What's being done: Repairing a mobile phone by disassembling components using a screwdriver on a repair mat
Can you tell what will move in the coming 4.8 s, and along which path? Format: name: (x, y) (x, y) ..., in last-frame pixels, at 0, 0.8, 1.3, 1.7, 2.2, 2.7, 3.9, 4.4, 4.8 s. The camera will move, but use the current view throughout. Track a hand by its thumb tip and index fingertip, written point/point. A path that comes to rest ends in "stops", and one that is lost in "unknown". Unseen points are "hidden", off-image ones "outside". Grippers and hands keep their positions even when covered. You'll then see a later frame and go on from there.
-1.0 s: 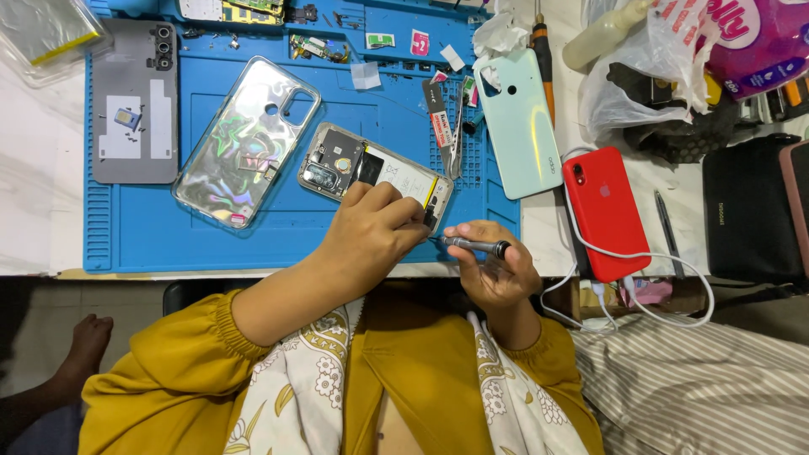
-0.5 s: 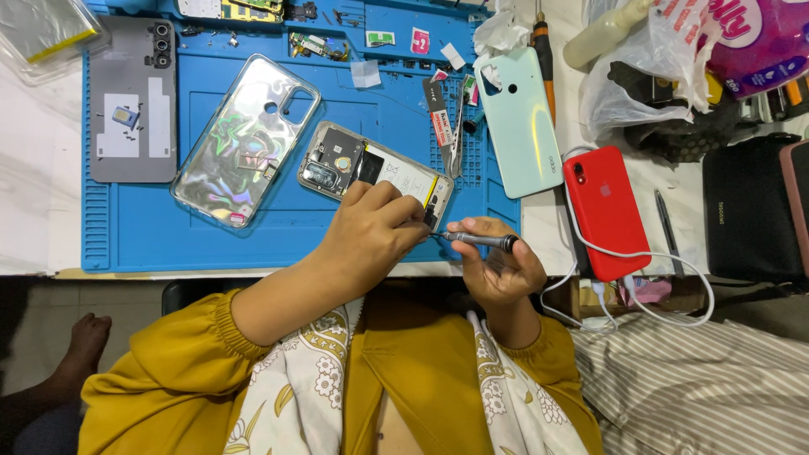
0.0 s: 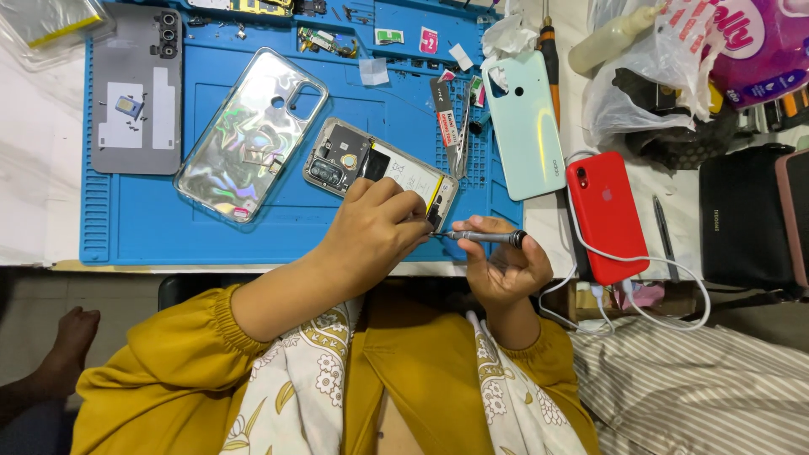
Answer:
grey precision screwdriver: (483, 236) (474, 233) (450, 250) (453, 247) (451, 249) (451, 251) (481, 191) (490, 214) (490, 214)
clear holographic phone case: (252, 135) (252, 135) (252, 135) (252, 135) (252, 135) (252, 135) (264, 136) (268, 141) (364, 152)
left hand: (434, 226)/(415, 232) (425, 219)/(413, 233) (422, 219)/(414, 233) (419, 217)/(412, 233) (419, 218)/(412, 234) (420, 217)/(413, 231) (272, 204)/(234, 123) (276, 207)/(218, 136) (356, 242)/(315, 163)
right hand: (466, 246)/(528, 244) (453, 244)/(512, 236) (434, 250)/(452, 256) (436, 256)/(464, 250) (441, 254)/(467, 253) (438, 251)/(459, 254) (477, 200)/(484, 168) (396, 224)/(426, 153) (441, 157)/(396, 94)

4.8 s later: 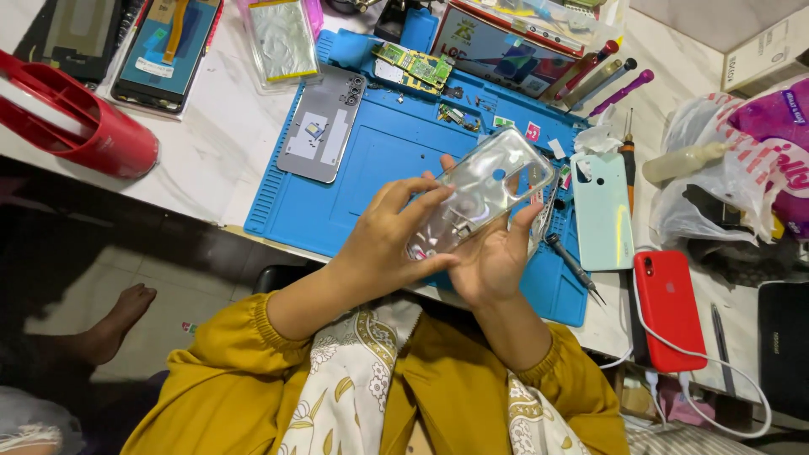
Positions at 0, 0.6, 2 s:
clear holographic phone case: (478, 193) (380, 150) (557, 160)
left hand: (458, 258)/(451, 190) (368, 216)/(382, 191) (369, 206)/(373, 205)
right hand: (540, 208)/(509, 159) (345, 157)/(378, 76) (590, 141)/(566, 126)

